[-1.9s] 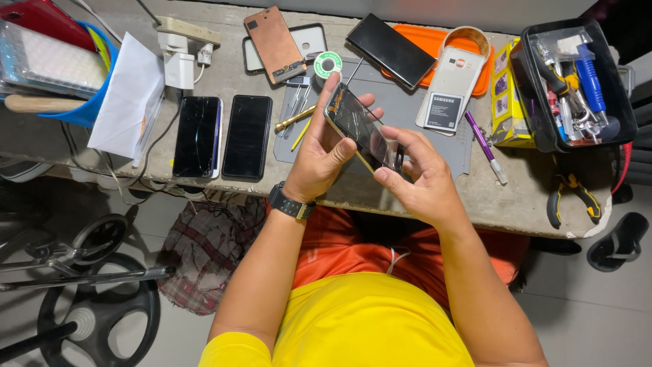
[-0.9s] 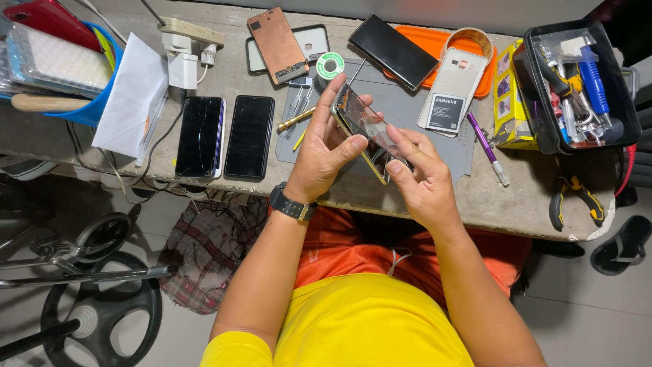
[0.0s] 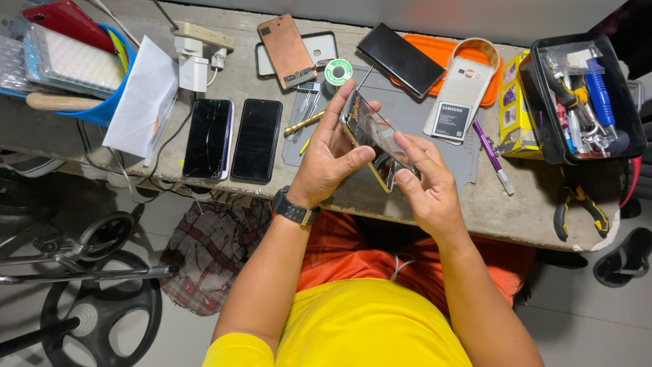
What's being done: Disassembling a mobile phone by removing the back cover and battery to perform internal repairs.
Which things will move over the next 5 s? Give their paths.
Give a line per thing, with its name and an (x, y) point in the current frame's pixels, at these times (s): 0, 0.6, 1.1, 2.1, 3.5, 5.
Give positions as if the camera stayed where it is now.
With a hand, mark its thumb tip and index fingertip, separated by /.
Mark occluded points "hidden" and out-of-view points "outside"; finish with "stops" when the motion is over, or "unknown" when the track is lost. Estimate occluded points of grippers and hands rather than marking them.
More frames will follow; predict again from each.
silver-edged smartphone body: (369, 146) (367, 152) (363, 155) (349, 171) (343, 174) (327, 190)
black-bordered front glass panel: (381, 133) (393, 133) (403, 124) (420, 115) (414, 105) (345, 106)
left hand: (376, 152)/(350, 82) (360, 138)/(354, 95) (348, 123)/(368, 110) (340, 129)/(383, 137) (342, 136)/(384, 141) (328, 140)/(348, 137)
right hand: (398, 170)/(400, 133) (411, 156)/(418, 131) (423, 138)/(425, 130) (423, 132)/(434, 118) (391, 150)/(418, 115) (388, 137)/(389, 122)

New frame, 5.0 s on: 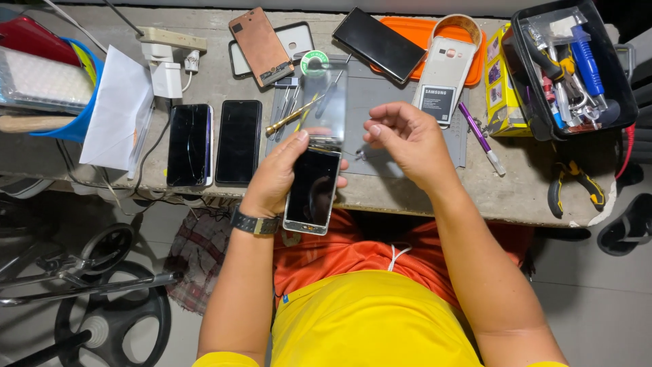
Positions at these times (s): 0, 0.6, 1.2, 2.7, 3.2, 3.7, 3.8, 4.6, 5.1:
silver-edged smartphone body: (313, 188) (310, 180) (321, 176) (317, 179) (336, 164) (360, 159) (360, 160) (361, 164) (363, 165)
black-bordered front glass panel: (323, 100) (305, 96) (309, 94) (314, 86) (302, 71) (330, 79) (332, 85) (326, 87) (305, 112)
small white phone button: (360, 154) (362, 155) (359, 151) (373, 117) stops
left hand: (308, 137)/(330, 131) (297, 133)/(318, 125) (306, 128)/(323, 118) (295, 130)/(315, 125) (299, 118)/(320, 108) (328, 115)/(348, 104) (327, 115)/(348, 104) (320, 122)/(342, 110) (326, 138)/(338, 116)
right hand: (371, 128)/(372, 112) (370, 160)/(368, 155) (371, 155)/(375, 153) (353, 165)/(344, 158) (357, 159)/(357, 145) (379, 150)/(379, 139) (380, 149)/(380, 138) (385, 152)/(382, 143) (388, 149)/(384, 141)

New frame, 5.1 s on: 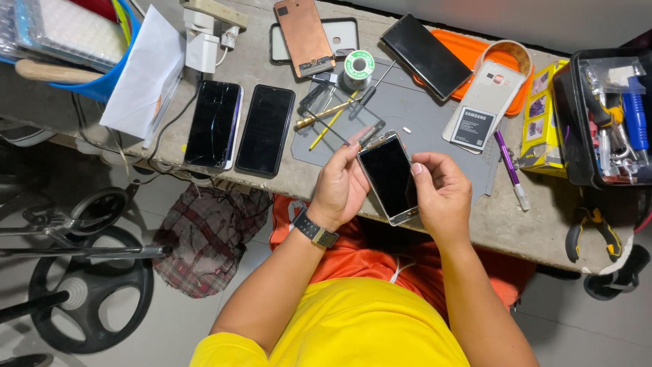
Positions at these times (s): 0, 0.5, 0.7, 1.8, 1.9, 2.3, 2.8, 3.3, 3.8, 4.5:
silver-edged smartphone body: (390, 177) (387, 173) (389, 169) (390, 165) (393, 162) (398, 163) (396, 167) (399, 163) (395, 163) (403, 159)
black-bordered front glass panel: (341, 113) (336, 114) (335, 110) (335, 107) (334, 107) (330, 117) stops
left hand: (359, 143)/(374, 123) (363, 141)/(370, 122) (359, 137)/(366, 122) (350, 137)/(357, 122) (356, 136)/(363, 116) (355, 131)/(351, 121) (375, 119)/(352, 117) (372, 115)/(347, 111) (356, 120)/(354, 110) (365, 116)/(353, 109)
right hand: (418, 165)/(415, 157) (416, 187)/(417, 162) (421, 202)/(426, 166) (427, 194)/(421, 175) (433, 192)/(426, 171) (440, 194)/(433, 173) (428, 201)/(427, 180) (442, 195)/(431, 174) (432, 199)/(415, 186) (449, 187)/(433, 169)

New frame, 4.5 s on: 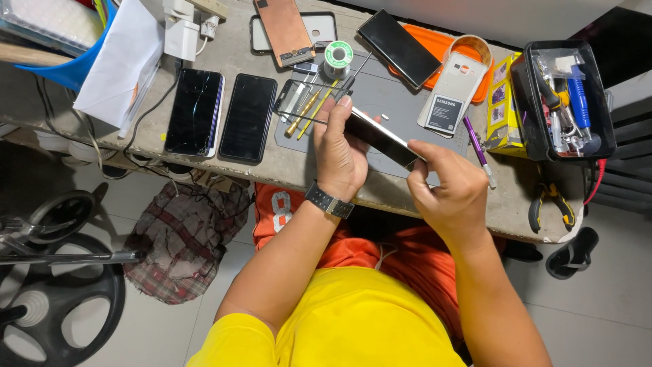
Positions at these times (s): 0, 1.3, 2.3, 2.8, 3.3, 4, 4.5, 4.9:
silver-edged smartphone body: (382, 139) (399, 144) (396, 139) (366, 155) (363, 153) (363, 154) (361, 155) (359, 162)
black-bordered front glass panel: (311, 105) (327, 91) (327, 79) (317, 72) (303, 90) (332, 107) (333, 118) (328, 127)
left hand: (346, 99)/(333, 96) (306, 94)/(331, 83) (321, 82)/(331, 70) (332, 97)/(338, 68) (348, 115)/(312, 74) (366, 141)/(328, 87) (361, 152)/(334, 90) (352, 160)/(331, 98)
right hand: (425, 161)/(411, 144) (439, 164)/(435, 144) (439, 161)/(438, 143) (400, 166)/(395, 152) (409, 175)/(409, 163) (401, 191)/(416, 173) (381, 182)/(395, 138) (395, 148)/(390, 141)

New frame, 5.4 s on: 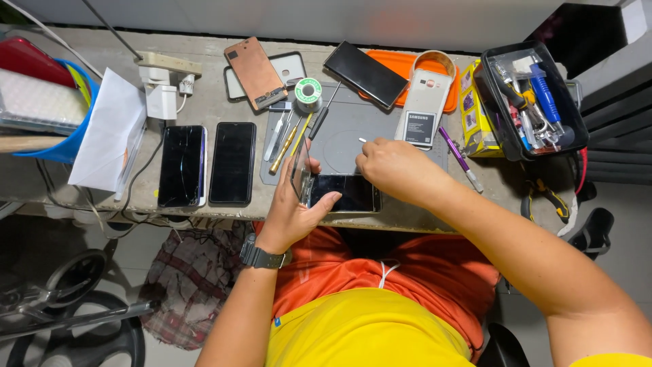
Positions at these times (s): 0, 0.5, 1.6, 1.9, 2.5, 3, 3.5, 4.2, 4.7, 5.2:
silver-edged smartphone body: (344, 194) (344, 195) (347, 192) (353, 196) (390, 170) (400, 171) (411, 166) stops
black-bordered front glass panel: (302, 169) (300, 174) (308, 172) (319, 174) (388, 169) (405, 169) (415, 165) stops
purple craft knife: (457, 155) (457, 155) (457, 155) (457, 155) (457, 155) (461, 153) (480, 165) (530, 166) (540, 176) (458, 167)
clear knife cap: (477, 186) (477, 186) (477, 186) (477, 186) (477, 186) (457, 185) (436, 184) (445, 170) (459, 169) (471, 168)
small white phone button: (362, 140) hidden (365, 123) stops
left hand: (336, 194)/(305, 141) (336, 195)/(304, 143) (339, 196)/(310, 144) (341, 195)/(315, 144) (378, 195)/(364, 146) (370, 199)/(369, 153) (405, 193)/(398, 153) (443, 163)/(445, 157) (453, 174)/(468, 159) (373, 201)/(382, 151)
right hand: (369, 166)/(373, 166) (368, 116)/(366, 119) (357, 208)/(354, 179) (361, 216)/(351, 180) (381, 190)/(385, 160) (463, 174)/(462, 161) (448, 173)/(453, 164) (498, 161)/(493, 162) (517, 169)/(510, 171) (434, 166)/(431, 169)

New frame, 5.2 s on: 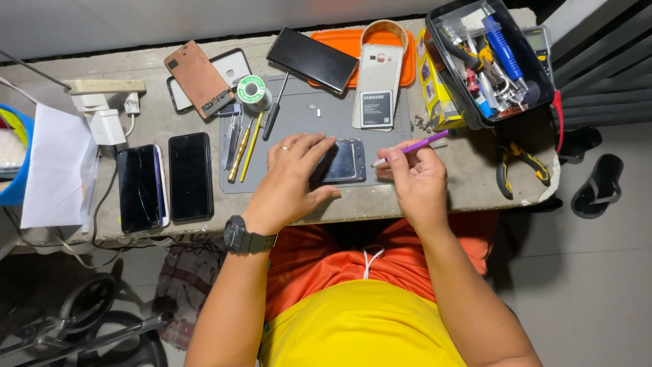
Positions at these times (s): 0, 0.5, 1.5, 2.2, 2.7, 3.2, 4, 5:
silver-edged smartphone body: (331, 162) (323, 160) (271, 153) (248, 151) (257, 152) (269, 155) (297, 153) (299, 152)
black-bordered front glass panel: (331, 161) (321, 156) (239, 139) (217, 139) (227, 138) (237, 141) (260, 140) (266, 144)
purple craft knife: (411, 148) (402, 140) (392, 149) (387, 150) (376, 157) (379, 155) (393, 153) (386, 146)
left hand: (335, 194)/(334, 141) (339, 184)/(327, 128) (303, 184)/(285, 139) (300, 181)/(282, 137) (300, 182)/(282, 138) (302, 182)/(284, 140) (302, 182)/(287, 137) (305, 187)/(289, 140)
right hand: (390, 149)/(389, 151) (380, 141)/(378, 143) (375, 155)/(381, 153) (372, 155)/(377, 155) (359, 159)/(362, 158) (363, 162)/(365, 161) (366, 160)/(372, 156) (358, 151)/(364, 145)

